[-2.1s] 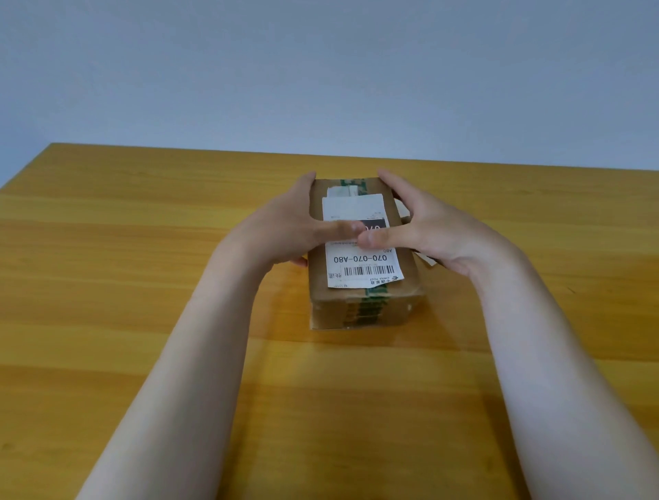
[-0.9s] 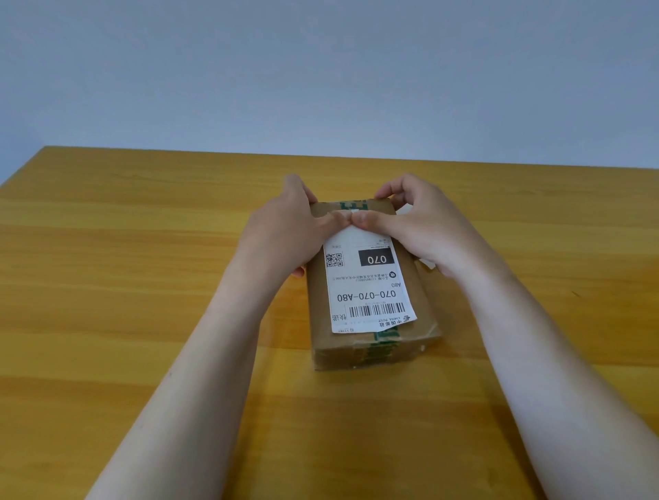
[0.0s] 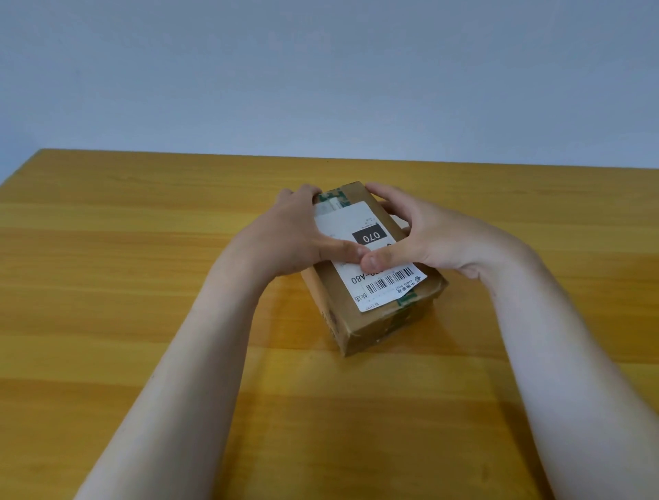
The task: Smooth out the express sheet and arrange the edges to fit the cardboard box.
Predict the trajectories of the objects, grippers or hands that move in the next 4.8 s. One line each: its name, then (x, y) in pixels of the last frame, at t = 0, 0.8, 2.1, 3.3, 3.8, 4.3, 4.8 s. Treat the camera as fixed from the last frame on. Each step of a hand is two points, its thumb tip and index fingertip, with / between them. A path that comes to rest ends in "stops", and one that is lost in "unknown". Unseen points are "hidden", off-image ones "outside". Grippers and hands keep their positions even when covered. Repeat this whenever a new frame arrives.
cardboard box with shipping label: (369, 266) (368, 270) (351, 269) (361, 290) (350, 277) (359, 264) (361, 275)
left hand: (370, 250)/(326, 191) (356, 230)/(317, 207) (325, 192)/(293, 205) (352, 217)/(307, 219) (333, 201)/(317, 168) (361, 230)/(335, 211) (356, 224)/(326, 231)
right hand: (361, 274)/(356, 187) (348, 250)/(361, 230) (356, 237)/(356, 229) (340, 236)/(383, 247) (354, 214)/(366, 226) (354, 247)/(370, 207) (355, 241)/(385, 228)

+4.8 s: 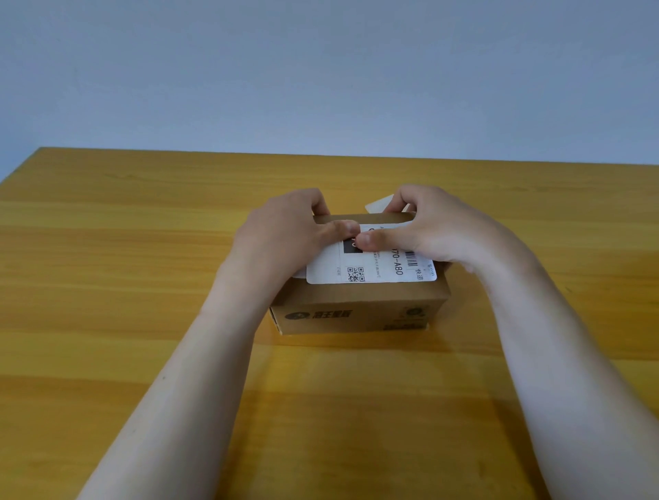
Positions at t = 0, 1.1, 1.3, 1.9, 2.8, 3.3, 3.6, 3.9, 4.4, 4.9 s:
cardboard box with shipping label: (358, 272) (353, 260) (354, 262) (353, 274) (355, 288) (361, 285) (365, 288) (368, 298) (382, 312) (383, 309)
left hand: (354, 220)/(324, 228) (358, 225)/(335, 205) (353, 221)/(331, 210) (347, 212)/(315, 227) (340, 214)/(321, 233) (361, 228)/(337, 229) (365, 237)/(347, 194) (354, 214)/(336, 216) (348, 211)/(323, 229) (335, 202)/(322, 224)
right hand: (352, 237)/(383, 225) (356, 244)/(369, 180) (355, 234)/(369, 186) (348, 224)/(365, 195) (363, 207)/(373, 216) (354, 249)/(361, 204) (357, 258)/(361, 212) (346, 231)/(364, 223) (345, 219)/(376, 236) (365, 202)/(375, 207)

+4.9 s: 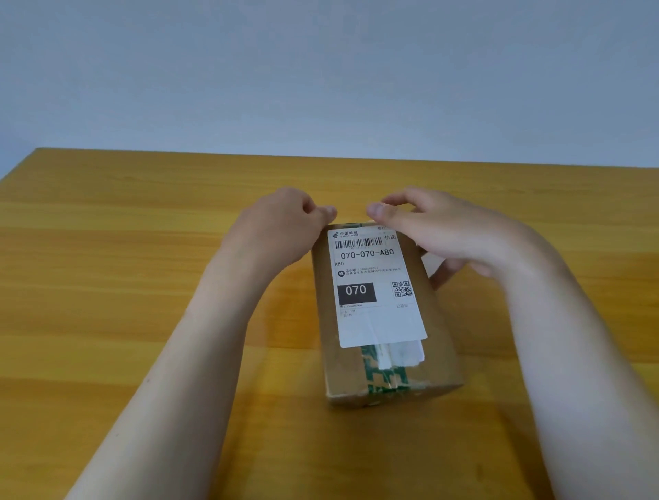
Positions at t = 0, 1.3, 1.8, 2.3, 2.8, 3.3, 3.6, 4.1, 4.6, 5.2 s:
cardboard box with shipping label: (381, 311) (374, 281) (374, 298) (357, 300) (370, 263) (369, 269) (369, 279) (370, 285) (373, 253) (374, 256)
white label backing paper: (427, 261) (422, 254) (427, 277) (421, 288) (436, 289) stops
left hand: (333, 204)/(320, 226) (359, 223)/(328, 208) (355, 214)/(326, 223) (338, 198)/(333, 216) (368, 212)/(328, 169) (355, 210)/(333, 184) (350, 205)/(330, 196) (335, 194)/(325, 209) (347, 190)/(339, 172) (363, 211)/(361, 197)
right hand: (363, 204)/(373, 209) (346, 238)/(364, 188) (346, 225)/(369, 208) (365, 199)/(378, 213) (357, 238)/(373, 178) (355, 223)/(375, 192) (354, 213)/(375, 199) (370, 196)/(382, 211) (365, 195)/(372, 159) (365, 234)/(370, 170)

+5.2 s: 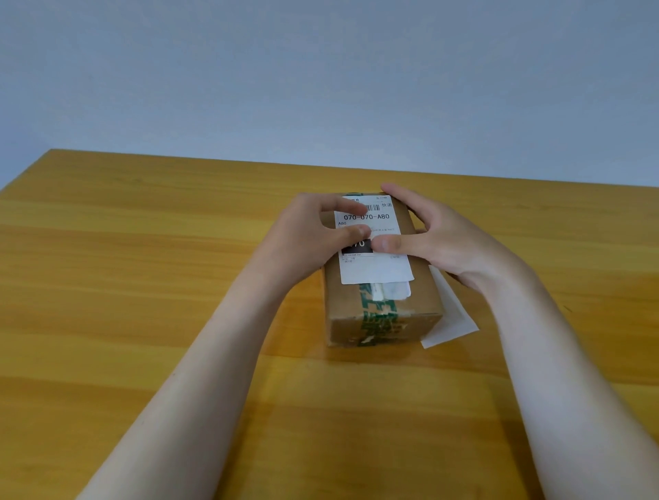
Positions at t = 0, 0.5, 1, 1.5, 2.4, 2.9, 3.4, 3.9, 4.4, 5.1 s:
left hand: (368, 223)/(366, 208) (375, 279)/(369, 207) (362, 299)/(352, 200) (370, 222)/(371, 211) (380, 247)/(378, 224) (381, 278)/(386, 215) (381, 288)/(360, 192) (370, 296)/(349, 192) (361, 299)/(344, 194) (358, 300)/(332, 192)
right hand: (370, 246)/(376, 182) (385, 278)/(384, 190) (415, 299)/(390, 204) (380, 224)/(381, 210) (378, 242)/(374, 225) (392, 272)/(380, 220) (400, 285)/(383, 203) (405, 299)/(387, 196) (408, 306)/(389, 196) (410, 303)/(396, 225)

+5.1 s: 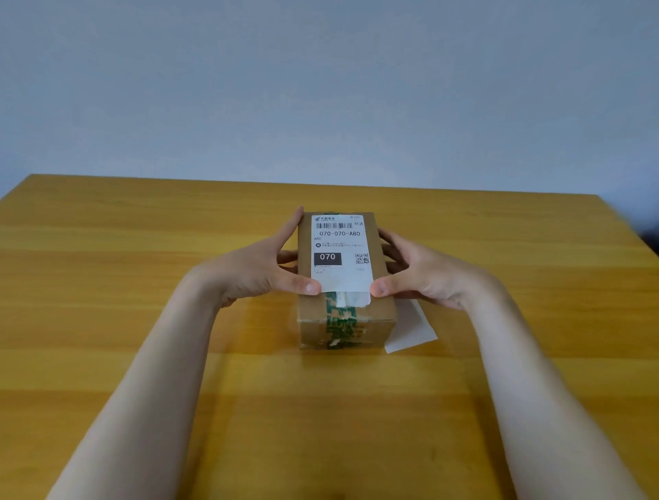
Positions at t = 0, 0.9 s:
left hand: (325, 297)/(304, 207) (317, 298)/(318, 275)
right hand: (372, 299)/(362, 234) (388, 304)/(365, 250)

